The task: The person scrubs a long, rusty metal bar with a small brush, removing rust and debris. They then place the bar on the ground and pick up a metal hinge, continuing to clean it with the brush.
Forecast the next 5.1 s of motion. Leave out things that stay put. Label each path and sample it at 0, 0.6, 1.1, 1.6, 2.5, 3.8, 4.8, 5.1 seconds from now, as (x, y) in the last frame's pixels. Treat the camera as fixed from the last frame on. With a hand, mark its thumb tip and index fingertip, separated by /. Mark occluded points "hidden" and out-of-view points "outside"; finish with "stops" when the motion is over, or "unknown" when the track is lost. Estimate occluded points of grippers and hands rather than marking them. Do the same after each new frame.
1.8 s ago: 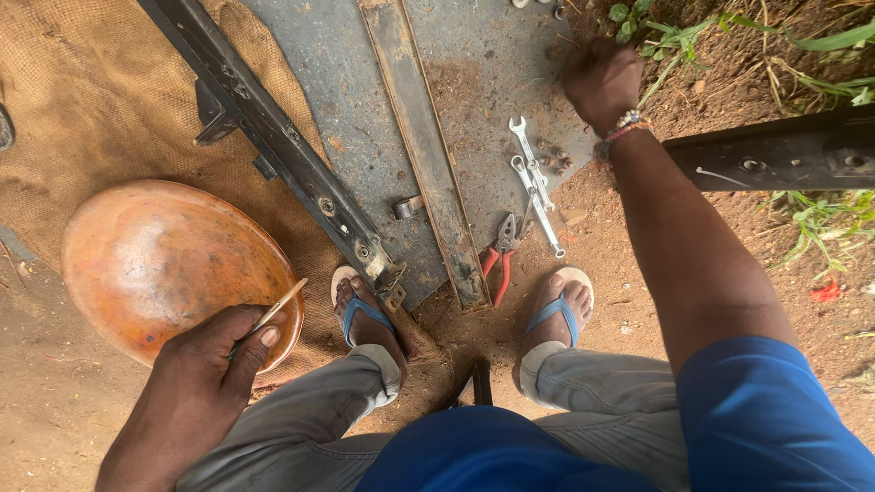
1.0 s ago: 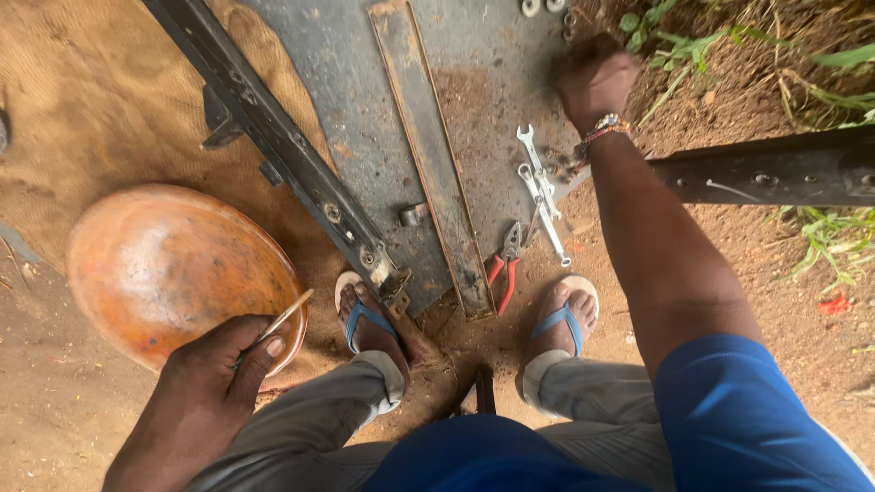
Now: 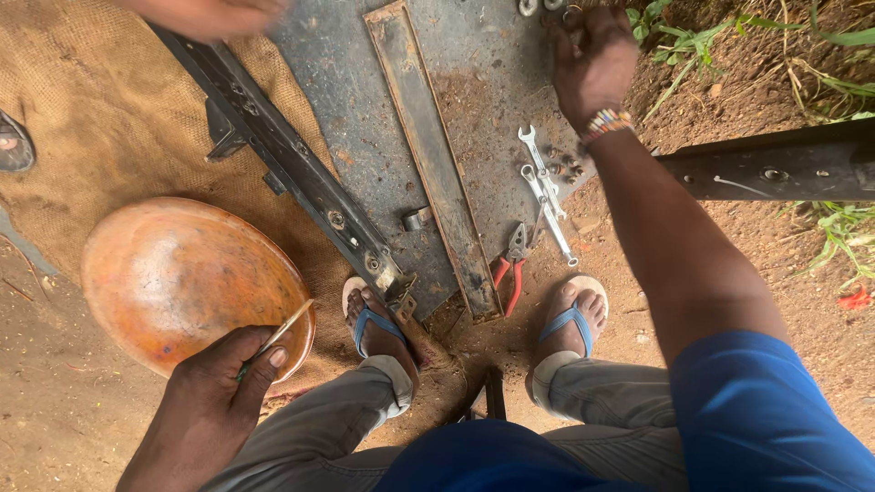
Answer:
right hand: (560, 31)/(571, 29) (480, 109)/(479, 99) (531, 44)/(529, 10) (532, 44)/(525, 22) (574, 67)/(583, 53) (606, 51)/(616, 49) (558, 148)/(566, 143) (565, 136)/(562, 145)

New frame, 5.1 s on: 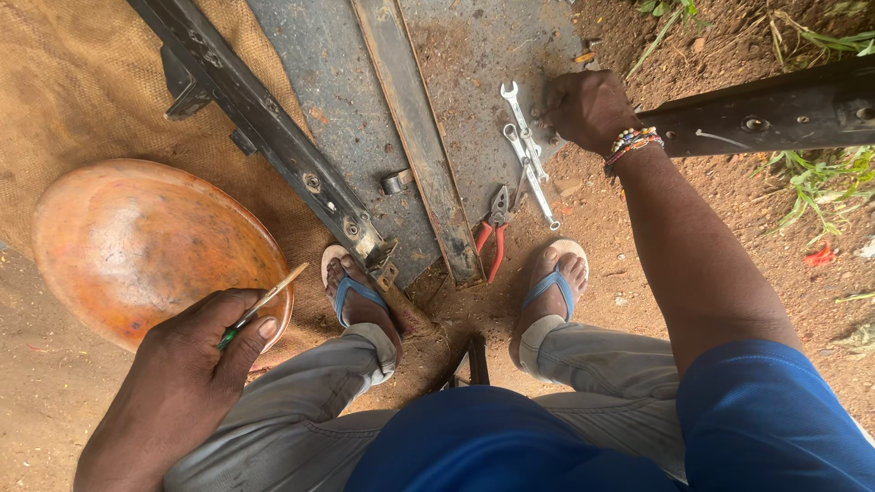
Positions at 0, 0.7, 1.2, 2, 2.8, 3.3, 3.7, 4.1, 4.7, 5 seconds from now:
handful of rusty nuts and bolts: (551, 119) (553, 113) (577, 80) (556, 46) hidden hidden hidden hidden hidden hidden
right hand: (552, 104)/(549, 114) (549, 99)/(550, 106) (566, 80)/(567, 77) (572, 26)/(555, 34) outside/(563, 1) unknown

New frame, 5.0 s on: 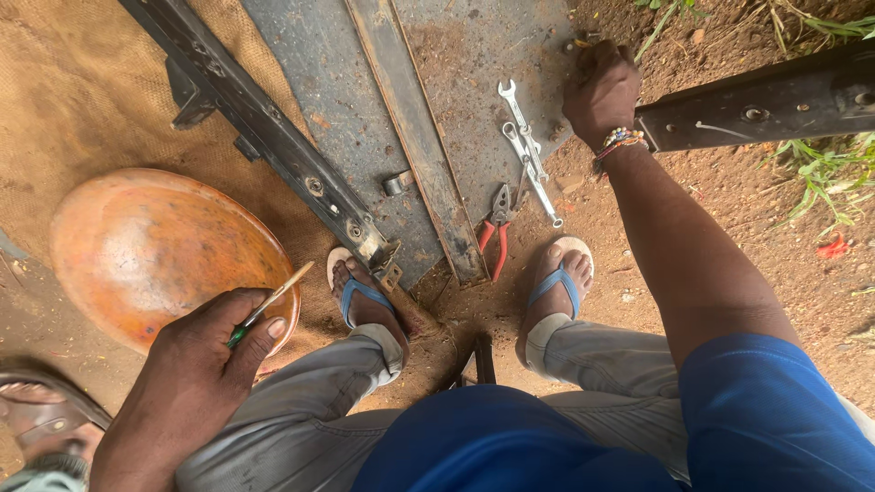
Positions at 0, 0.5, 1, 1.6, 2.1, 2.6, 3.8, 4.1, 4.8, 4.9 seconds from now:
bunch of silver wrenches: (528, 152) (528, 152) (528, 152) (528, 152) (528, 152) (528, 152) (535, 99) (529, 91) stops
left hand: (287, 318)/(273, 308) (286, 320)/(277, 308) (285, 318)/(274, 309) (282, 324)/(267, 318) (290, 329)/(276, 314) (290, 328)/(277, 313) (283, 346)/(275, 316) stops
right hand: (580, 75)/(585, 67) (580, 61)/(581, 62) (583, 57)/(581, 56) (577, 103)/(590, 101) (578, 84)/(571, 94) (572, 70)/(574, 61) (549, 119)/(562, 113) (556, 122)/(571, 86) (550, 121)/(558, 97) (548, 123)/(555, 102)

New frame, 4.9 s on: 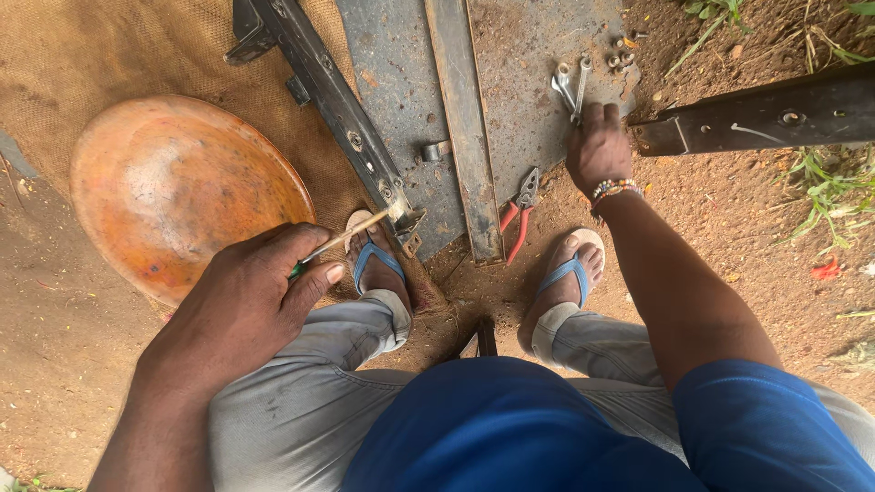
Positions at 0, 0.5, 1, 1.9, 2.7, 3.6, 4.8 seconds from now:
small green-handled brush tool: (338, 239) (335, 242) (341, 246) (335, 251) (134, 260) (236, 257) (184, 258)
bunch of silver wrenches: (573, 93) (575, 114) (573, 129) (548, 194) (63, 213) (226, 219) (189, 218)
red-handled pliers: (522, 209) (522, 209) (522, 209) (522, 224) (140, 290) (263, 245) (208, 249)
long rusty metal bar: (462, 107) (462, 107) (462, 107) (462, 107) (462, 107) (469, 99) (315, 80)
black metal rail with brackets: (313, 66) (313, 66) (313, 66) (313, 66) (313, 66) (313, 66) (261, 110)
left hand: (334, 273)/(326, 252) (334, 273)/(331, 247) (337, 280)/(332, 260) (338, 274)/(323, 271) (138, 178)/(185, 180) (235, 218)/(229, 227) (319, 185)/(314, 168)
right hand: (578, 131)/(585, 114) (568, 137)/(587, 137) (557, 153)/(580, 157) (532, 197)/(541, 204) (224, 257)/(199, 205) (501, 221)/(504, 232) (364, 156)/(371, 140)

